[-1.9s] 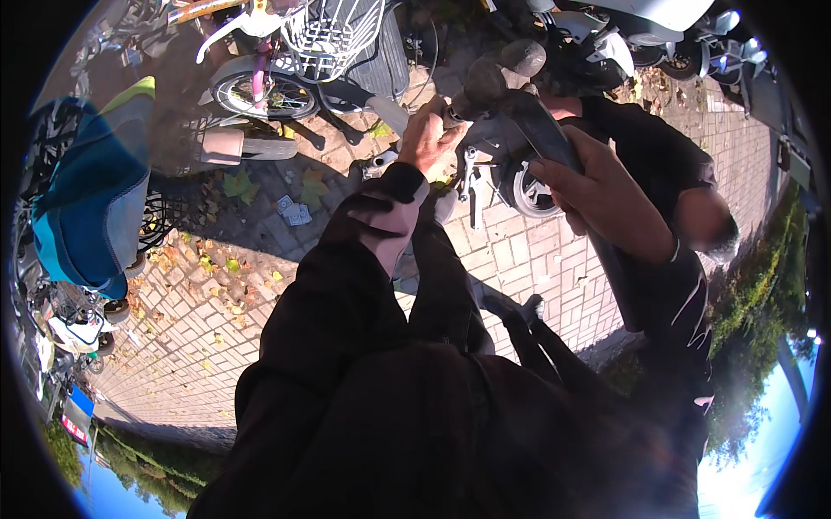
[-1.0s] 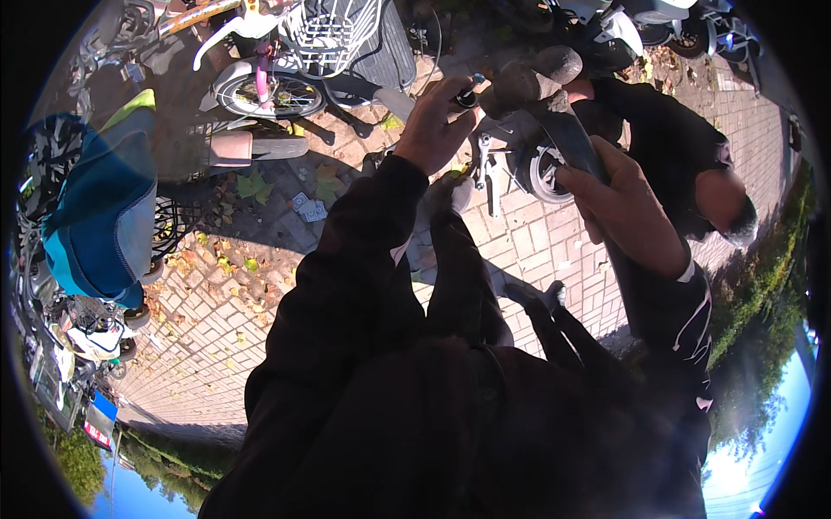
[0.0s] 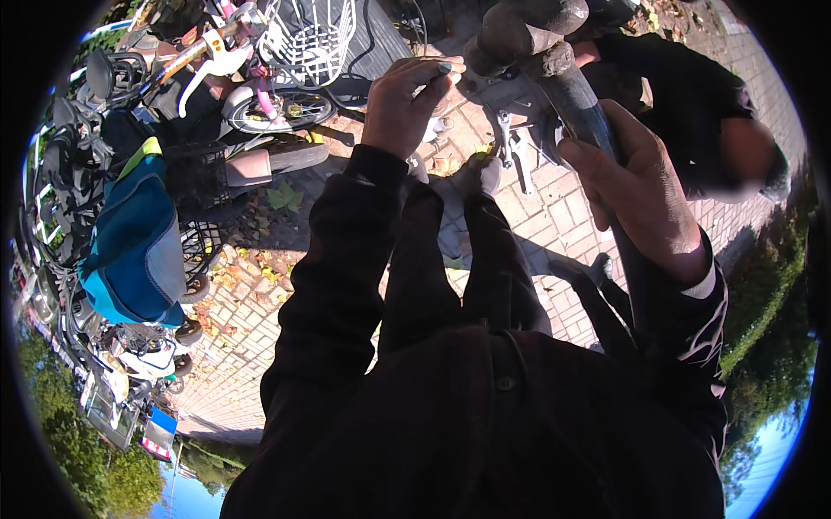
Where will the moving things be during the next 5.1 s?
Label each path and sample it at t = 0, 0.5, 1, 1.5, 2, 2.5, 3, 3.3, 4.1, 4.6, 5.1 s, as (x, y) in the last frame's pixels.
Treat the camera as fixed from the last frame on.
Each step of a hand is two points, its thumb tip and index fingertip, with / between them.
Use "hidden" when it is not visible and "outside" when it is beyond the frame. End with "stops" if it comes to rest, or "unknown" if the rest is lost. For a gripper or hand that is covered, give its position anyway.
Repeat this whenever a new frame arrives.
left hand: (450, 82)/(453, 68) (445, 85)/(443, 75) (448, 81)/(446, 76) (450, 81)/(443, 79) (447, 83)/(441, 81) (447, 77)/(446, 75) (441, 79)/(442, 69) (451, 102)/(447, 77) (452, 99)/(448, 78) (446, 100)/(442, 82) (452, 75)/(440, 83)
right hand: (561, 149)/(561, 132) (515, 153)/(537, 129) (532, 128)/(552, 111) (531, 122)/(547, 105) (516, 127)/(542, 123) (567, 135)/(556, 130) (573, 165)/(569, 165) (574, 130)/(577, 78) (548, 122)/(553, 99) (561, 124)/(559, 116) (563, 219)/(564, 242)

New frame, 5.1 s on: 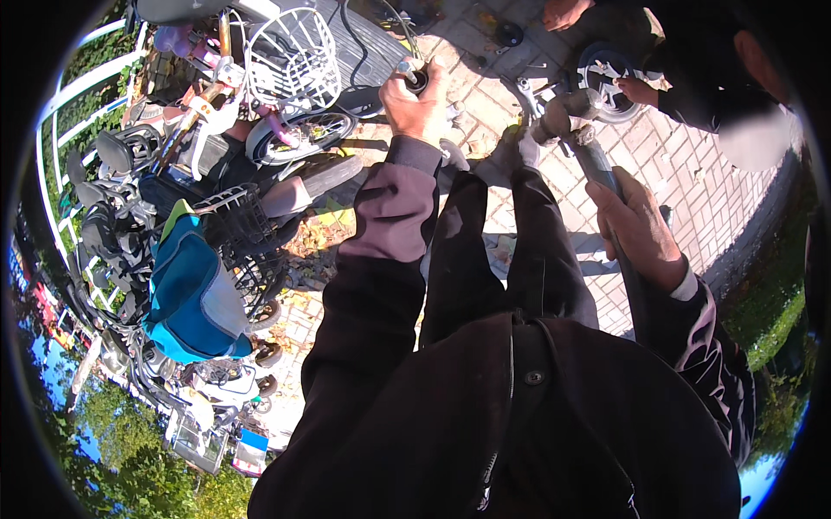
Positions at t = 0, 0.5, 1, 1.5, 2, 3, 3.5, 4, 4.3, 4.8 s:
left hand: (438, 61)/(430, 73) (409, 53)/(410, 65) (406, 64)/(401, 67) (415, 104)/(395, 87) (433, 100)/(418, 96) (453, 109)/(438, 101) (456, 119)/(439, 109) (447, 128)/(434, 118) (438, 137)/(429, 128) (445, 140)/(433, 126)
right hand: (591, 184)/(601, 208) (565, 183)/(567, 203) (578, 132)/(571, 158) (583, 89)/(564, 115) (545, 73)/(527, 106) (496, 201)/(477, 168) (494, 214)/(486, 183) (526, 198)/(523, 185) (533, 131)/(532, 135) (496, 132)/(500, 139)

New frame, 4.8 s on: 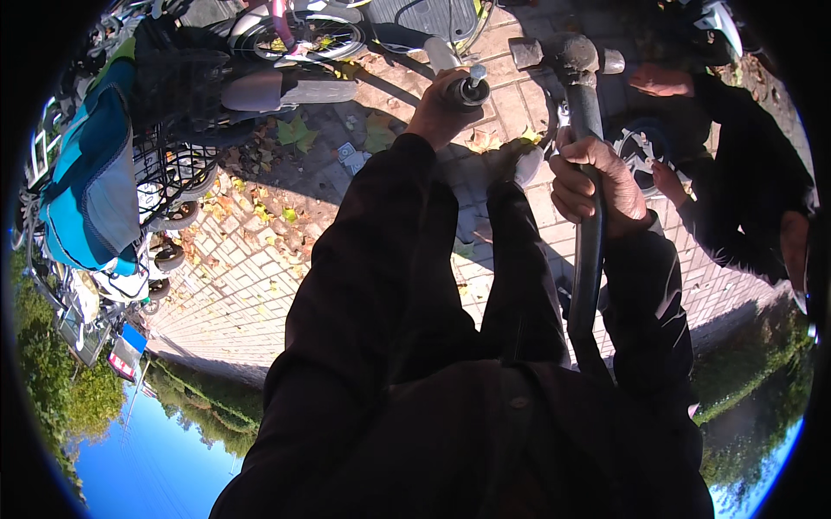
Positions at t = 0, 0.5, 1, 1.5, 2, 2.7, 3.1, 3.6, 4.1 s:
left hand: (478, 114)/(474, 91) (483, 114)/(470, 79) (497, 67)/(480, 80) outside/(447, 32) (317, 15)/(343, 39) (445, 160)/(438, 165) (469, 153)/(464, 160) (491, 138)/(490, 139) (509, 138)/(512, 130)
right hand: (580, 146)/(574, 156) (590, 143)/(592, 156) (592, 181)/(583, 189) (588, 196)/(582, 201) (572, 214)/(576, 218) (557, 188)/(562, 176) (552, 181)/(556, 168) (554, 166)/(560, 151) (520, 164)/(529, 154)

